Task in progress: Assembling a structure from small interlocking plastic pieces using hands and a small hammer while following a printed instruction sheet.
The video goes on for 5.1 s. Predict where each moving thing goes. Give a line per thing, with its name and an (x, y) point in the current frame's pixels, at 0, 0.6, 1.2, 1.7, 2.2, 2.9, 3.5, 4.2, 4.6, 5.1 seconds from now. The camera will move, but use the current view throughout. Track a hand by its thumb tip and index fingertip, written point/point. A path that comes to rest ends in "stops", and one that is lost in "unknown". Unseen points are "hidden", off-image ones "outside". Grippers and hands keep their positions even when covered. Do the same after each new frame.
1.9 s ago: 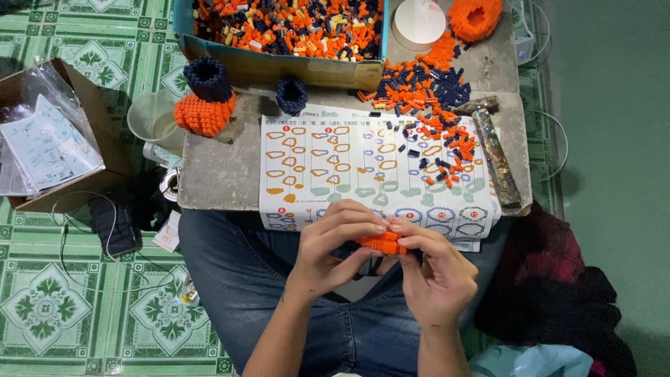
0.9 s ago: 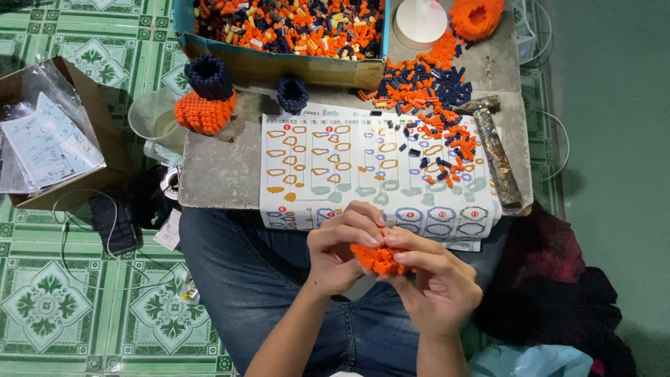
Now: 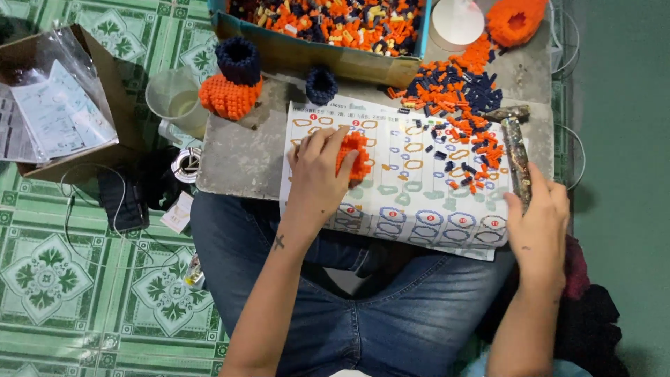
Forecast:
small rusty hammer: (516, 155) (430, 169) (393, 168) (385, 167) (384, 166) (404, 170) (473, 163) (481, 169) stops
flat orange brick plate: (353, 157) (347, 156) (350, 154) (349, 154) (348, 153) (351, 152) (363, 207) (371, 253) (368, 258) (368, 259)
orange brick ring: (356, 155) (350, 153) (353, 152) (352, 152) (351, 151) (354, 150) (363, 203) (371, 250) (368, 255) (368, 256)
left hand: (352, 156)/(346, 130) (357, 176)/(342, 133) (363, 174)/(350, 131) (364, 174)/(350, 130) (359, 175)/(347, 130) (357, 175)/(346, 131) (354, 224)/(372, 197) (365, 267)/(385, 245) (367, 279)/(379, 249) (374, 286)/(381, 245)
right hand: (509, 197)/(533, 164) (455, 213)/(459, 171) (412, 208)/(410, 172) (405, 209)/(404, 173) (407, 209)/(403, 174) (429, 220)/(429, 181) (493, 208)/(490, 173) (400, 268)/(392, 240) (398, 269)/(394, 247) (395, 270)/(389, 247)

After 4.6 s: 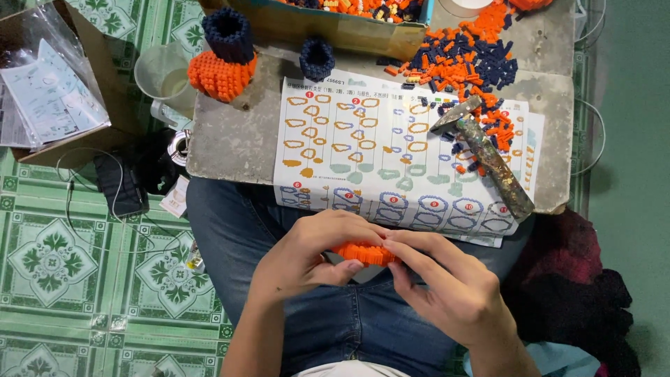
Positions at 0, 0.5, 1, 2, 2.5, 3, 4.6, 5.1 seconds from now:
left hand: (362, 275)/(376, 243) (370, 283)/(378, 239) (366, 277)/(378, 243) (363, 376)/(387, 372) outside/(382, 370) (364, 376)/(381, 373) outside/(375, 370) unknown

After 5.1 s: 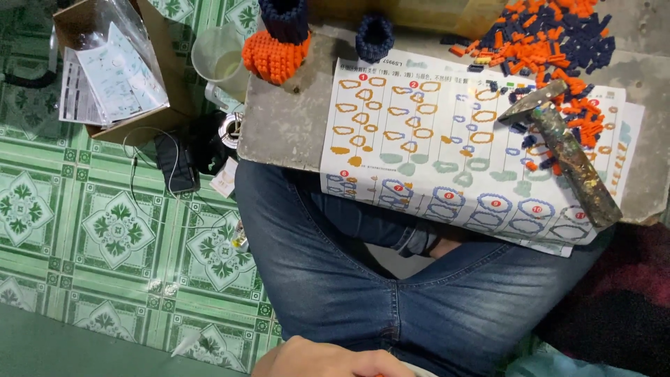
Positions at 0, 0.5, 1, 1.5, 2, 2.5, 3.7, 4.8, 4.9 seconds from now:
flat orange brick plate: hidden hidden (402, 347) (408, 303) (416, 250) (410, 252) (418, 242) (468, 242) (482, 224)
orange brick ring: hidden hidden (403, 344) (409, 298) (411, 248) (407, 251) (412, 238) (398, 214) (385, 207)

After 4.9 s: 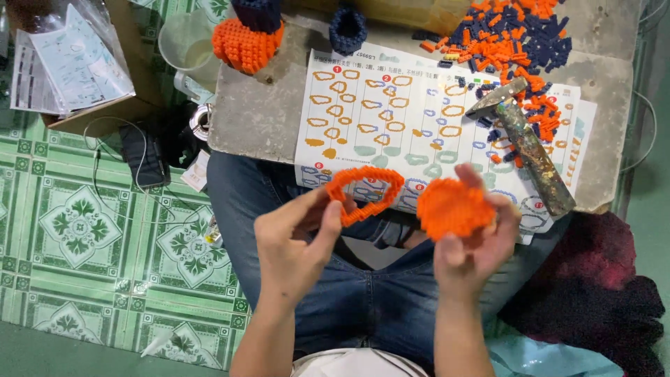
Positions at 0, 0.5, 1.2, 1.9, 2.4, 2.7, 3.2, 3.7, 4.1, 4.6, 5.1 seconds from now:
small rusty hammer: (528, 145) (528, 145) (528, 145) (528, 145) (528, 145) (528, 145) (532, 137) (369, 145) (380, 140) (386, 132) (381, 127)
flat orange brick plate: (454, 209) (405, 146) stops
orange brick ring: (364, 194) (338, 201) (395, 242) (397, 363) (386, 308) (332, 147) (335, 138) (333, 131) (330, 130) stops
left hand: (343, 206)/(339, 185) (332, 200)/(340, 186) (399, 261)/(400, 245) outside/(383, 373) (375, 334)/(386, 341) (328, 168)/(342, 140) (349, 159)/(331, 114) (344, 150)/(325, 108) (341, 148)/(324, 108) (343, 152)/(316, 108) (342, 151)/(316, 111)
right hand: (441, 224)/(480, 190) (402, 177)/(421, 150) (408, 257)/(412, 252) unknown

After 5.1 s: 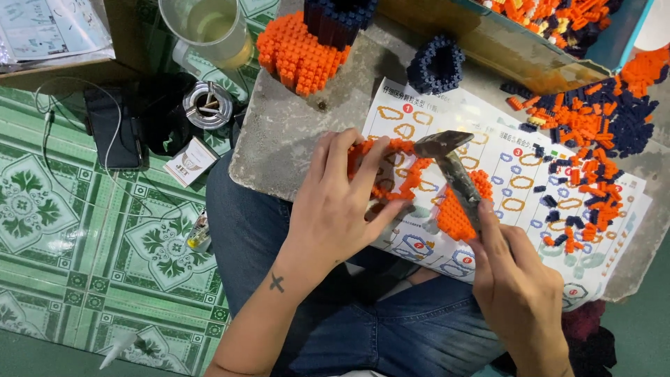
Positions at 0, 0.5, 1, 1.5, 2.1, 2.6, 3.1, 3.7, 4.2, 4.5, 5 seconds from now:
small rusty hammer: (466, 193) (470, 203) (457, 194) (430, 178) (415, 185) (417, 191) (426, 202) (430, 213) (438, 225) (455, 230) (462, 228)
orange brick ring: (389, 170) (392, 167) (396, 165) (403, 167) (396, 164) (398, 165) (401, 159) stops
left hand: (401, 199)/(381, 141) (407, 198)/(374, 132) (410, 196)/(365, 134) (414, 199)/(355, 118) (414, 200)/(333, 110) (415, 201)/(337, 110) (411, 199)/(367, 121) (411, 199)/(372, 133) (388, 197)/(371, 132) stops
right hand: (481, 239)/(489, 203) (483, 251)/(494, 215) (473, 241)/(480, 198) (448, 226)/(455, 182) (441, 233)/(440, 191) (441, 238)/(441, 199) (455, 250)/(453, 213) (457, 260)/(456, 224) (460, 273)/(463, 240) (466, 276)/(472, 244) (475, 274)/(483, 244)

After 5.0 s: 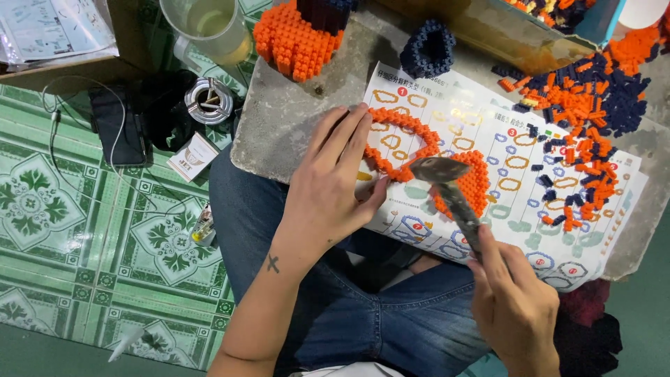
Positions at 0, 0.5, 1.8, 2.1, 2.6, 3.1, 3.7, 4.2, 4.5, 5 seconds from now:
small rusty hammer: (461, 213) (457, 205) (589, 195) stops
flat orange brick plate: (467, 186) (467, 186) (467, 186) (467, 186) (465, 199) (364, 146) (461, 217) (451, 227) (437, 226) (445, 251)
orange brick ring: (399, 143) (400, 143) (526, 277) (546, 274) (601, 281) (588, 263) (480, 223) (555, 247) (530, 252) (470, 259)
left hand: (383, 179)/(369, 116) (383, 173)/(369, 113) (477, 284)/(514, 260) (497, 227)/(518, 184) (466, 204)/(470, 165) (353, 163)/(343, 109) (436, 235)/(462, 184) (419, 214)/(445, 189) (411, 204)/(432, 188) (437, 222)/(455, 215)
right hand: (475, 259)/(483, 228) (476, 258)/(482, 223) (509, 329)/(521, 305) (522, 330)/(548, 305) (668, 330)/(613, 290) (590, 306)/(580, 241) (449, 255)/(523, 202) (509, 268)/(601, 219) (495, 280)/(569, 224) (453, 298)/(479, 240)

